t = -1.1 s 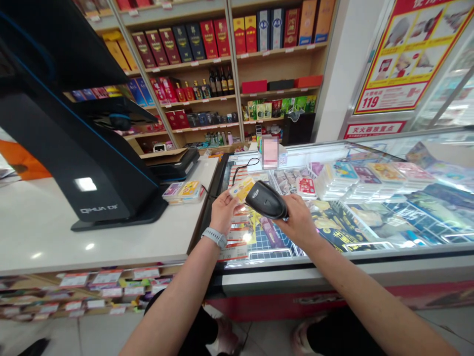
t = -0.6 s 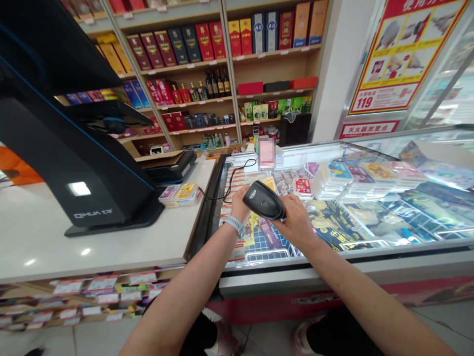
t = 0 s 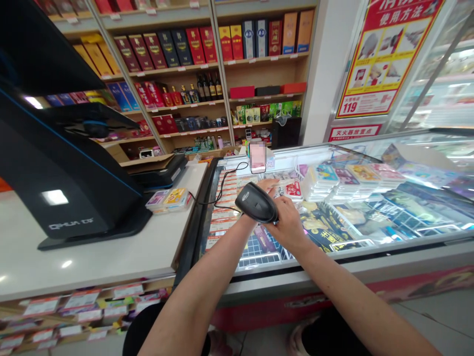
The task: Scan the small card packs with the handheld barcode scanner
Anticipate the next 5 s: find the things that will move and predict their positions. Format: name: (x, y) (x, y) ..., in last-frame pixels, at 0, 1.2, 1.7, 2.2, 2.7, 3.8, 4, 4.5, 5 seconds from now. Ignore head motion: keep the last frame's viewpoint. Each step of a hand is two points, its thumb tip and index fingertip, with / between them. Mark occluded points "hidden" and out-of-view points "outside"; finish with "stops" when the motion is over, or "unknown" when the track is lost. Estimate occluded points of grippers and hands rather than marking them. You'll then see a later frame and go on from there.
black handheld barcode scanner: (257, 204) (256, 204) (254, 207) (252, 209) (252, 210) stops
yellow card pack: (278, 187) hidden (293, 188) stops
right hand: (262, 216)/(262, 208) (263, 215)/(261, 207) (260, 218)/(259, 209) (258, 220)/(257, 209) (258, 220)/(257, 210) (258, 223)/(255, 211) stops

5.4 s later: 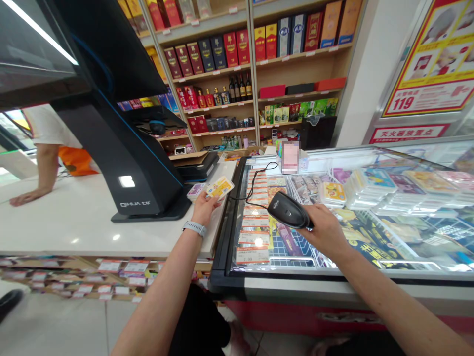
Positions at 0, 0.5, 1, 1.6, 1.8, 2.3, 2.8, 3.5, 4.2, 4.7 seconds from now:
yellow card pack: (220, 188) (238, 188) (247, 185) stops
left hand: (221, 195)/(215, 190) (240, 197)/(233, 190) (251, 195)/(239, 182) stops

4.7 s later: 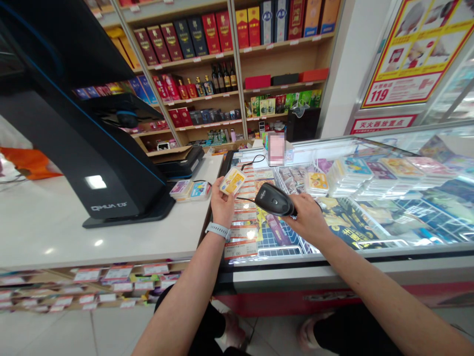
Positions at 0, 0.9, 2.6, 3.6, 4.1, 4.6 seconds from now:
black handheld barcode scanner: (275, 201) (276, 200) (283, 192) stops
yellow card pack: (233, 182) (238, 184) hidden hidden (320, 177) (320, 177)
right hand: (284, 212)/(283, 207) (283, 211)/(283, 203) (290, 205)/(292, 199) (292, 205)/(291, 195) (289, 205)/(292, 199) (288, 207)/(289, 199)

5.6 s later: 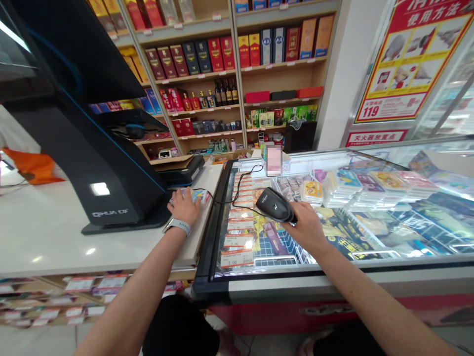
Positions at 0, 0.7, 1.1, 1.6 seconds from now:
left hand: (199, 197)/(189, 189) (187, 201)/(182, 196) (187, 203)/(177, 192) (192, 202)/(182, 187)

